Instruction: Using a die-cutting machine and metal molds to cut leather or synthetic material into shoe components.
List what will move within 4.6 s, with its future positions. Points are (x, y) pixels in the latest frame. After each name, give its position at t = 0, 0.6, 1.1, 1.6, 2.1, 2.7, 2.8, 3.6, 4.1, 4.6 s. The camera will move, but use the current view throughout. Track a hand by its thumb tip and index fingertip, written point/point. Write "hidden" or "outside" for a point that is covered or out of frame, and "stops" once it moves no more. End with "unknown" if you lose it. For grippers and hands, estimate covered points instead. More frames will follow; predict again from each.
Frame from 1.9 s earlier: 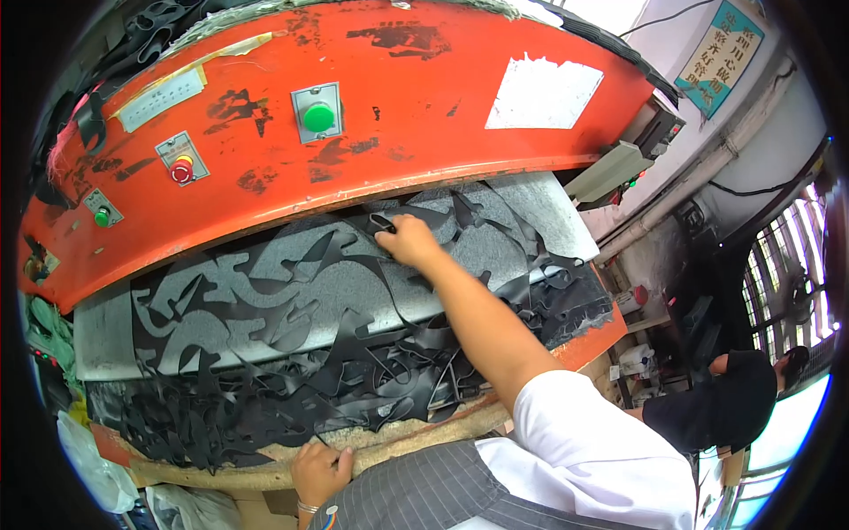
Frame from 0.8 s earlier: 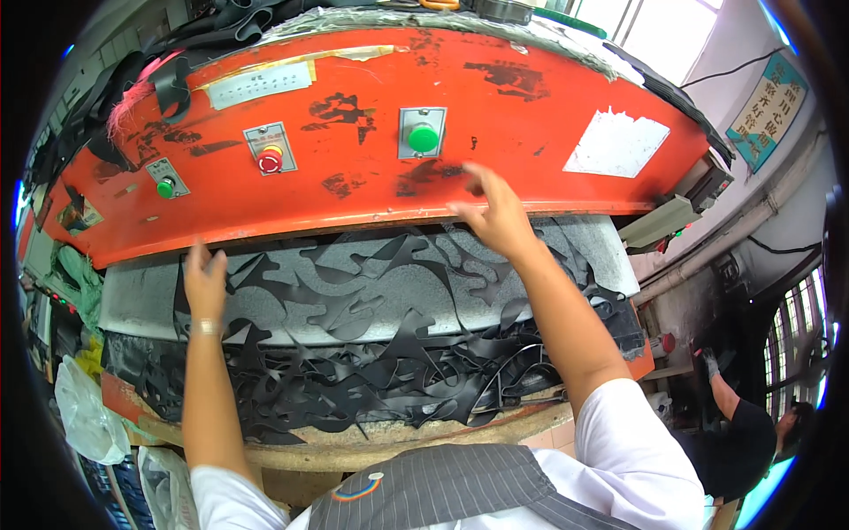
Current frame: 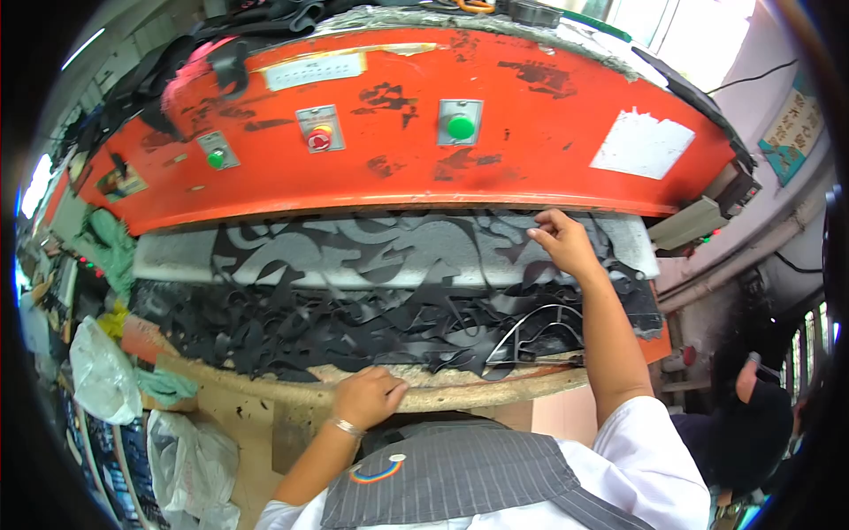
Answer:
small metal cutting die: hidden (528, 201) (446, 207) (207, 249) (210, 241) (201, 240) (205, 239) (234, 226) (250, 220) (216, 357)
left hand: (403, 387)/(399, 385) (420, 402)/(412, 401) (226, 256)/(226, 254) (234, 260)/(219, 236) (234, 262)/(224, 235) (244, 161)/(244, 164) (244, 165)/(243, 173) (296, 338)/(293, 344) (297, 371)/(297, 375) (254, 363)/(234, 354)
right hand: (532, 232)/(539, 221) (525, 218)/(539, 192) (480, 221)/(480, 202) (245, 244)/(233, 249) (246, 263)/(238, 236) (486, 95)/(536, 92) (493, 96)/(541, 95) (273, 200)/(286, 200) (270, 206)/(295, 211) (235, 361)/(244, 348)

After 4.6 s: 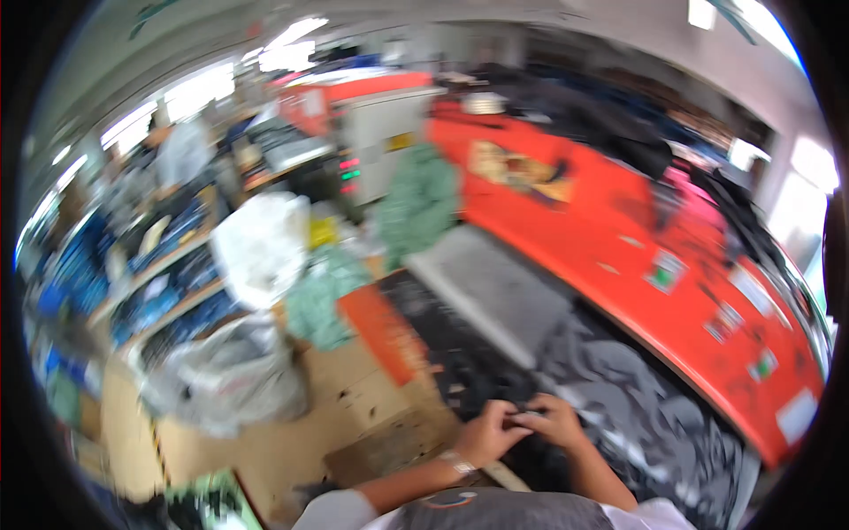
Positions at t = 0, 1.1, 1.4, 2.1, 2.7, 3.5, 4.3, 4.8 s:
black leather sheet: (630, 411) (630, 411) (630, 411) (633, 379) (638, 374) (661, 378) (656, 385) (640, 375)
left hand: (526, 431)/(507, 410) outside unknown

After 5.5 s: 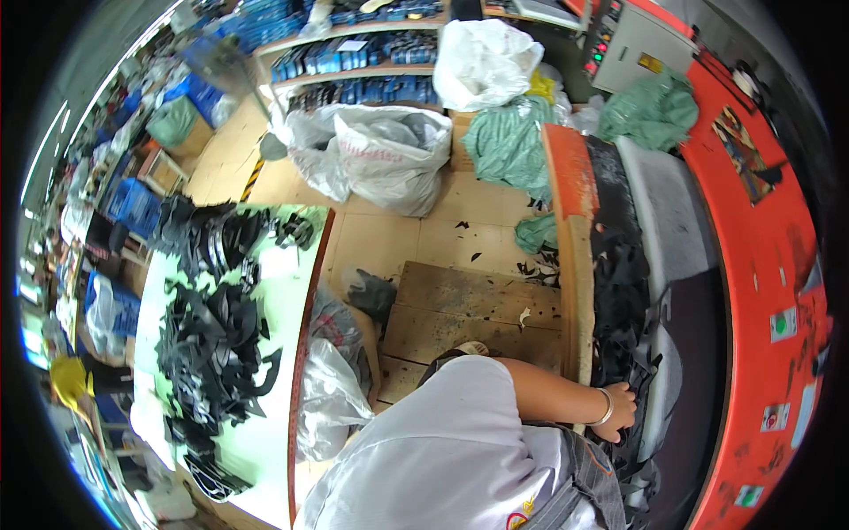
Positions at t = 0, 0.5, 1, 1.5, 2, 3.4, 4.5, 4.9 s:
large arched metal cutting die: hidden hidden (641, 424) (653, 421) (699, 270) (702, 289) (702, 289) (694, 281)
left hand: (612, 440)/(619, 425) (606, 429)/(620, 413) (654, 297)/(661, 289) (670, 275)/(680, 267) (665, 256)/(677, 248) (711, 280)/(710, 280) (598, 280)/(592, 271) (657, 279)/(669, 274)
right hand: (653, 507)/(658, 503) (628, 498)/(632, 476) (585, 445)/(608, 450) (590, 439)/(620, 447) (661, 311)/(680, 302) (717, 476)/(710, 492) (571, 396)/(585, 393) (683, 258)/(684, 252)

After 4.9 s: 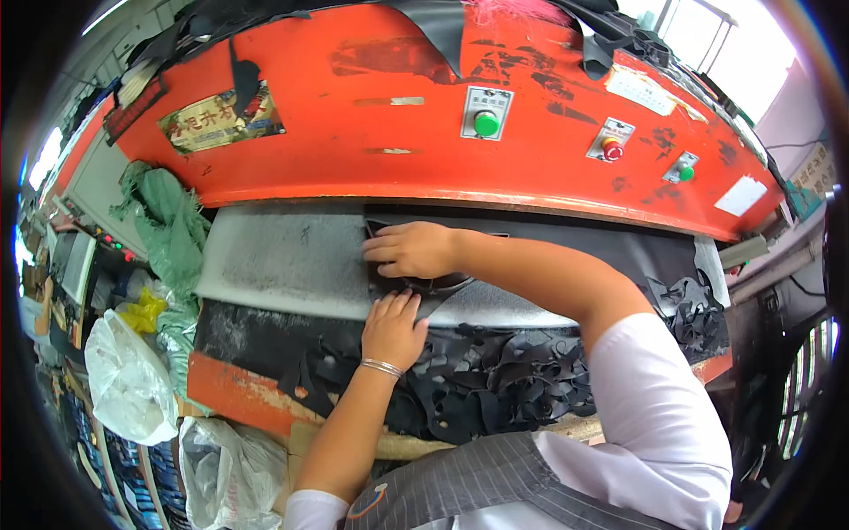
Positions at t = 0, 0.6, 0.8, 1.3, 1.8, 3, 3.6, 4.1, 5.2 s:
large arched metal cutting die: (435, 265) (472, 226) (479, 228) (485, 222) (485, 224) hidden (468, 230) (471, 338) (586, 251)
left hand: (426, 324)/(420, 301) (409, 264)/(403, 237) (410, 256)/(405, 238) (403, 247)/(400, 243) (401, 247)/(396, 239) (447, 430)/(440, 431) (430, 393)/(429, 389) (435, 335)/(442, 309) (538, 281)/(515, 243)
right hand: (399, 274)/(390, 267) (517, 213)/(524, 213) (518, 223)/(523, 225) (531, 269)/(540, 235) (530, 271)/(542, 234) (504, 444)/(505, 424) (493, 266)/(516, 219) (493, 316)/(475, 300) (600, 288)/(588, 260)

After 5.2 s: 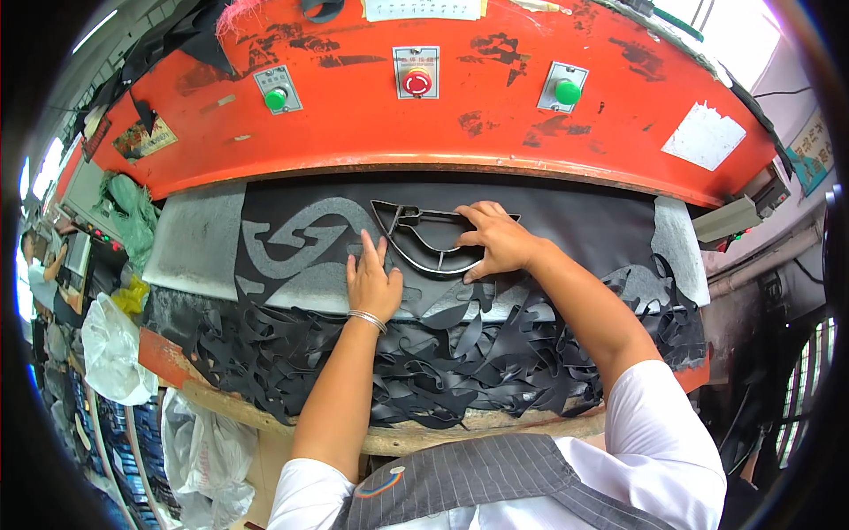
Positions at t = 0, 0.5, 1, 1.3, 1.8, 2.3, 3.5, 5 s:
large arched metal cutting die: (438, 237) (439, 237) (432, 260) (432, 260) (432, 260) (432, 260) (483, 218) (482, 229)
left hand: (392, 271)/(360, 230) (389, 270)/(360, 232) (359, 254)/(343, 225) (232, 198)/(240, 209) (429, 460)/(427, 433) (428, 448)/(424, 425) (412, 248)/(405, 231) (394, 235)/(386, 224)
right hand: (473, 283)/(458, 248) (475, 274)/(484, 229) (501, 251)/(538, 206) (605, 155)/(657, 140) (452, 456)/(451, 430) (452, 407)/(456, 394) (520, 207)/(521, 199) (546, 268)/(561, 224)

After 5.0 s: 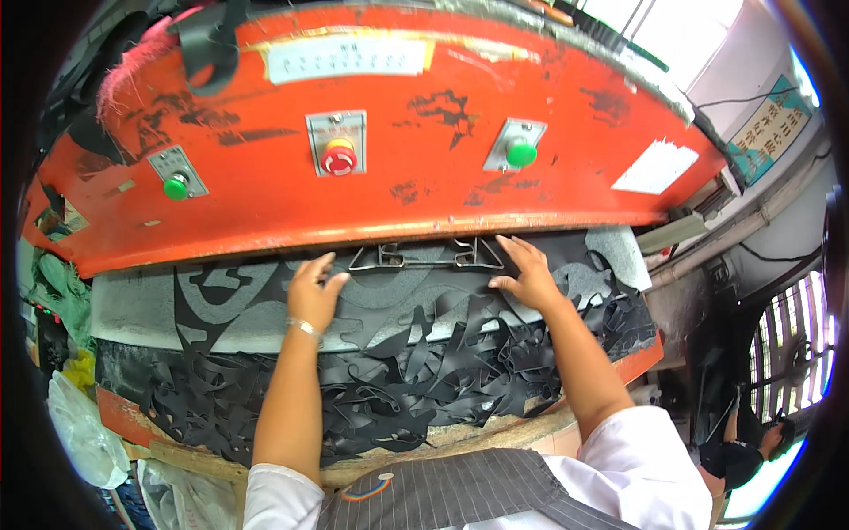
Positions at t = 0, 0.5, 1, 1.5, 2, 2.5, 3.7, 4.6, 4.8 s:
large arched metal cutting die: (424, 254) (424, 254) (424, 254) (424, 254) (432, 285) outside hidden (529, 243) (528, 238)
arched cut leather piece: hidden hidden hidden hidden (424, 253) (421, 523) hidden hidden hidden
left hand: (336, 271)/(327, 260) (204, 279)/(206, 304) (437, 459)/(428, 454) (444, 459)/(434, 461) (433, 463)/(429, 461) (453, 512)/(433, 498) outside (430, 410)/(423, 398) (489, 316)/(481, 305)
right hand: (494, 284)/(504, 238) (514, 262)/(535, 258) (469, 456)/(465, 440) (465, 319)/(487, 269) (468, 293)/(476, 246) (474, 506)/(450, 490) (502, 363)/(476, 346) (557, 244)/(580, 229) (550, 238)/(577, 218)

